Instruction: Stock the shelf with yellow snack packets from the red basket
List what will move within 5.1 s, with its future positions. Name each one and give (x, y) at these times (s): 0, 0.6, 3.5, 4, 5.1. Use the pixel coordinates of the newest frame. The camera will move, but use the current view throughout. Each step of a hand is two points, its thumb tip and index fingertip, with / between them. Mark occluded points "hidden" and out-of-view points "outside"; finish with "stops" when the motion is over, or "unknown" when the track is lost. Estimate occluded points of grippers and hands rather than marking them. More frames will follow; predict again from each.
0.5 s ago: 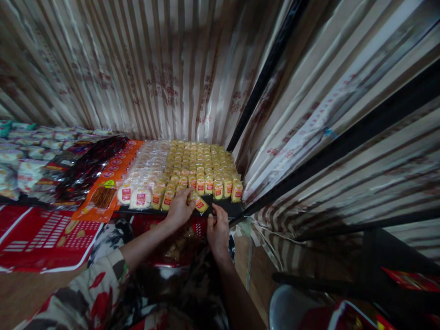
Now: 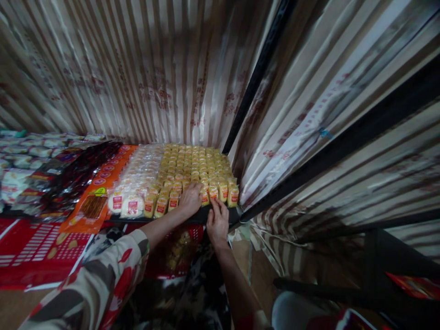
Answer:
yellow snack packet: hidden hidden (179, 240) (187, 234) (195, 198)
left hand: (200, 194)/(204, 187) (202, 193)/(203, 189) (172, 239)/(171, 236) (180, 243)/(178, 237) (191, 201)/(191, 194)
right hand: (214, 211)/(211, 199) (210, 208)/(210, 197) (189, 235)/(184, 239) (187, 241)/(190, 239) (208, 209)/(204, 198)

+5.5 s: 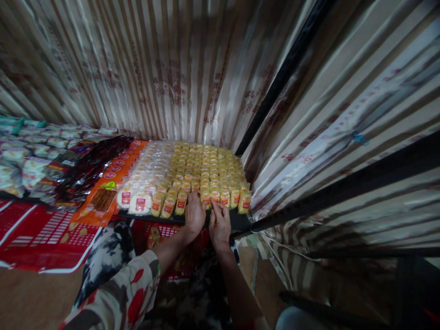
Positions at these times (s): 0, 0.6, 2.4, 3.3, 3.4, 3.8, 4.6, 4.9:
yellow snack packet: hidden hidden hidden (189, 202) (191, 199) (195, 197) (196, 197) (197, 194)
right hand: (215, 212)/(212, 200) (212, 211)/(211, 199) (176, 210)/(187, 199) (188, 218)/(194, 207) (200, 214)/(201, 204) (206, 212)/(207, 199) (203, 213)/(203, 200) (201, 211)/(199, 199)

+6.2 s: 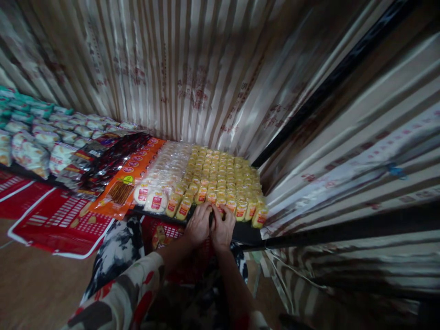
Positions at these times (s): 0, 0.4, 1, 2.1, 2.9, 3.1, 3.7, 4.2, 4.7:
left hand: (210, 218)/(213, 208) (193, 227)/(199, 217) (185, 216)/(183, 200) (203, 208)/(203, 200) (203, 206)/(203, 198) (202, 207)/(204, 198) (198, 220)/(205, 209) (185, 227)/(190, 207) (186, 218)/(191, 203)
right hand: (216, 215)/(212, 205) (216, 216)/(212, 205) (217, 216)/(212, 205) (217, 216)/(213, 205) (216, 216)/(213, 204) (216, 216)/(213, 204) (217, 219)/(211, 208) (205, 220)/(198, 207) (205, 217)/(201, 204)

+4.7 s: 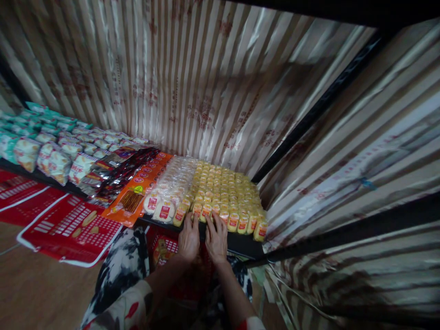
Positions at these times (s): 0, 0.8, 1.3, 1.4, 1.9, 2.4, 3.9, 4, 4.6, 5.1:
yellow snack packet: (179, 215) (179, 215) (179, 215) (179, 215) (180, 214) (185, 213) (203, 225) (208, 225) (215, 221) (192, 215)
left hand: (192, 229)/(196, 214) (198, 225)/(198, 212) (199, 227)/(199, 213) (197, 227)/(199, 213) (181, 227)/(183, 214) (184, 223)/(184, 209) (201, 230)/(200, 222) (205, 229)/(204, 221) (213, 226)/(211, 214) (189, 222)/(189, 214)
right hand: (210, 228)/(206, 215) (208, 226)/(206, 215) (208, 227)/(206, 215) (209, 227)/(205, 215) (199, 228)/(193, 215) (193, 224)/(190, 211) (213, 237)/(210, 224) (216, 238)/(214, 225) (220, 237)/(218, 225) (200, 233)/(196, 219)

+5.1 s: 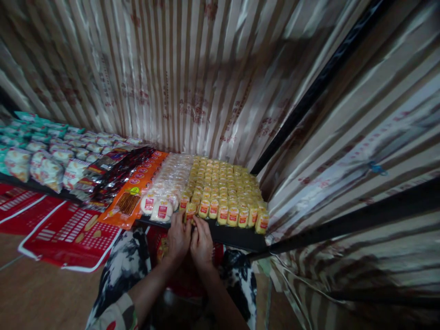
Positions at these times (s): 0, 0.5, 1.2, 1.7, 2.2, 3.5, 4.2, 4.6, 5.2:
yellow snack packet: hidden hidden hidden hidden hidden (196, 250) (205, 247) (216, 240) (252, 224)
left hand: (187, 220)/(186, 212) (182, 215)/(180, 204) (182, 219)/(179, 206) (184, 258)/(189, 260) unknown
right hand: (198, 230)/(194, 217) (190, 225)/(187, 212) (195, 239)/(191, 228) (192, 253)/(189, 255) unknown

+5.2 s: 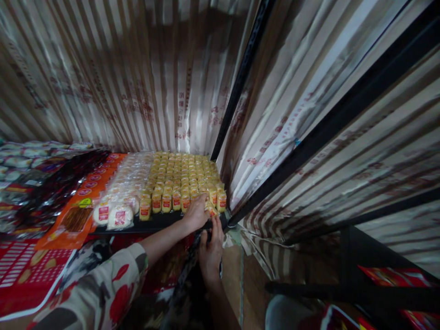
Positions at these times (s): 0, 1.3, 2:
yellow snack packet: (209, 205) (214, 203) (218, 195)
left hand: (206, 212)/(210, 197) (213, 205)/(217, 198) (221, 203)/(225, 201)
right hand: (207, 232)/(212, 217) (212, 224)/(215, 211) (210, 220)/(221, 207)

